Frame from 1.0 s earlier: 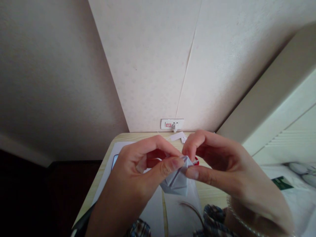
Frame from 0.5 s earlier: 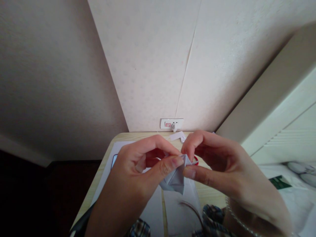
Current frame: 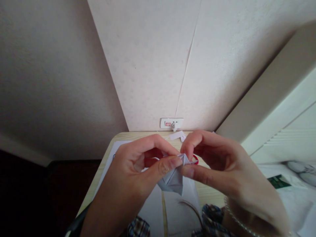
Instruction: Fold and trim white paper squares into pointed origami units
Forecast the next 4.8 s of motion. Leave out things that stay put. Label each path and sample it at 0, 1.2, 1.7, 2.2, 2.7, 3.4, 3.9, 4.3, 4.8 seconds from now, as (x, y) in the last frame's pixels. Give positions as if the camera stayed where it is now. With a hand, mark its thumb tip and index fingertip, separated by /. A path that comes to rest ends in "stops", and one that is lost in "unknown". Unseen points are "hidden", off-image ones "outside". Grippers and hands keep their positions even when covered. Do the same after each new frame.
folded white paper origami unit: (174, 176) (176, 177) (177, 176) (178, 166) (179, 163) (178, 163) (176, 162) (172, 153) (172, 153)
left hand: (184, 160)/(185, 168) (178, 154)/(182, 165) (183, 156)/(187, 162) (181, 163)/(182, 143) (181, 159)/(177, 140) (183, 162)/(175, 137) (180, 163)/(174, 138) (177, 152)/(165, 133) (174, 157)/(167, 133)
right hand: (170, 171)/(187, 164) (173, 158)/(185, 160) (176, 153)/(188, 160) (179, 144)/(187, 155) (178, 157)/(184, 162) (177, 160)/(193, 167) (169, 156)/(186, 164) (170, 162)/(181, 164) (170, 157)/(185, 167)

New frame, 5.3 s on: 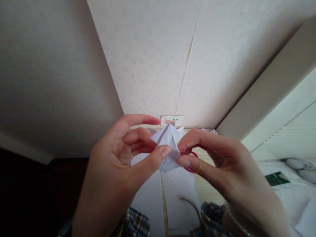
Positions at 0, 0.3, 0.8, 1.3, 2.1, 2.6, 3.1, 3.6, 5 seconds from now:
folded white paper origami unit: (168, 147) (168, 148) (166, 144) (167, 142) (173, 149) (173, 149) (176, 147) (176, 156) (179, 152)
left hand: (174, 146)/(162, 125) (174, 148)/(163, 126) (171, 143)/(159, 123) (172, 138)/(161, 122) (176, 144)/(164, 124) (178, 146)/(166, 124) (178, 144)/(167, 125) (177, 149)/(168, 153) (184, 160)/(193, 168)
right hand: (169, 156)/(178, 162) (168, 151)/(181, 165) (171, 151)/(186, 164) (171, 156)/(188, 168) (172, 146)/(178, 150) (171, 145)/(180, 151) (174, 145)/(187, 157) (171, 147)/(189, 160) (178, 135)/(190, 151)

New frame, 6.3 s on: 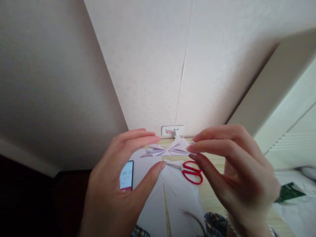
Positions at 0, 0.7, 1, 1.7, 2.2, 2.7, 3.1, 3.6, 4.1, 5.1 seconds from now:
folded white paper origami unit: (168, 151) (175, 160) (175, 159) (173, 168) (170, 172) (168, 173) (167, 157) (163, 158) (170, 163) (173, 161)
left hand: (156, 158)/(158, 142) (169, 160)/(173, 166) (175, 158)/(176, 162) (175, 161)/(178, 170) (171, 155)/(174, 169) (170, 157)/(171, 173) (175, 157)/(167, 151) (172, 155)/(170, 160) (175, 156)/(178, 164) (167, 158)/(177, 152)
right hand: (192, 150)/(189, 154) (182, 154)/(184, 145) (181, 154)/(182, 152) (180, 156)/(179, 157) (179, 160)/(173, 168) (179, 159)/(174, 164) (182, 154)/(176, 156) (179, 157)/(174, 159) (182, 157)/(178, 161) (184, 154)/(179, 157)

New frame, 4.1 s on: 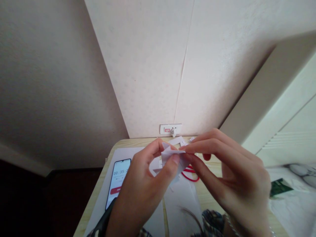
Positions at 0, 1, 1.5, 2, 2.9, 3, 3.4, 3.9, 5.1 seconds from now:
folded white paper origami unit: (173, 161) (176, 158) (171, 157) (169, 159) (166, 163) (166, 162) (166, 161) (168, 153) (171, 156)
left hand: (178, 153)/(181, 161) (170, 156)/(179, 150) (176, 157)/(180, 152) (173, 158)/(175, 154) (167, 148)/(176, 151) (168, 147)/(177, 150) (167, 145)/(176, 149) (164, 143)/(173, 147) (168, 144)/(176, 146)
right hand: (185, 155)/(182, 158) (187, 151)/(182, 154) (183, 151)/(178, 154) (180, 156)/(175, 159) (179, 156)/(172, 160) (179, 156)/(173, 160) (183, 160)/(174, 162) (166, 157)/(182, 148) (175, 149)/(184, 159)

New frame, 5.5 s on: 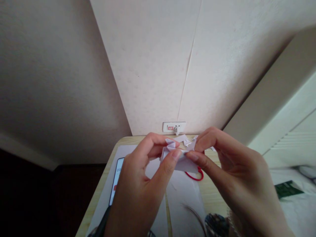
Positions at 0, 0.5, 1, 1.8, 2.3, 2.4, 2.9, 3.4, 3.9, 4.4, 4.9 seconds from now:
folded white paper origami unit: (179, 159) (179, 165) (176, 158) (173, 164) (173, 154) (177, 154) (162, 151) (160, 140) (170, 147) (176, 151) (185, 161)
left hand: (180, 144)/(178, 152) (173, 145)/(170, 163) (178, 150)/(179, 154) (168, 149)/(173, 156) (178, 156)/(180, 150) (187, 164)/(182, 147) (173, 152)/(163, 125) (175, 148)/(157, 124) (174, 151)/(167, 124) (183, 163)/(170, 125) (182, 167)/(170, 128)
right hand: (184, 149)/(195, 163) (178, 153)/(190, 169) (182, 150)/(191, 152) (180, 154)/(185, 167) (182, 145)/(186, 158) (187, 142)/(191, 156) (178, 153)/(187, 168) (172, 159)/(182, 167) (181, 160)/(184, 150) (190, 171)/(189, 141) (200, 163)/(196, 175)

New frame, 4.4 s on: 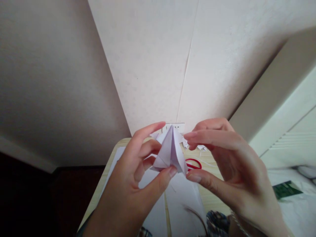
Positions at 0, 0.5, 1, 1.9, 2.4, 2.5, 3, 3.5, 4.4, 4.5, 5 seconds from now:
folded white paper origami unit: (171, 152) (180, 162) (179, 159) (179, 158) (179, 156) (179, 156) (176, 152) stops
left hand: (178, 163)/(166, 127) (178, 167)/(166, 129) (183, 176)/(177, 134) (179, 169)/(179, 131) (183, 168)/(177, 131) (182, 166)/(175, 132) (177, 163)/(173, 137) (176, 160)/(175, 134) (175, 163)/(174, 135) (175, 162)/(174, 135) (172, 154)/(180, 139)
right hand: (183, 171)/(182, 142) (193, 163)/(190, 175) (185, 165)/(189, 176) (180, 168)/(191, 176) (182, 169)/(191, 176) (181, 169)/(190, 175) (178, 166)/(184, 171) (177, 162)/(184, 171) (178, 166)/(186, 176) (178, 167)/(186, 177) (176, 165)/(181, 174)

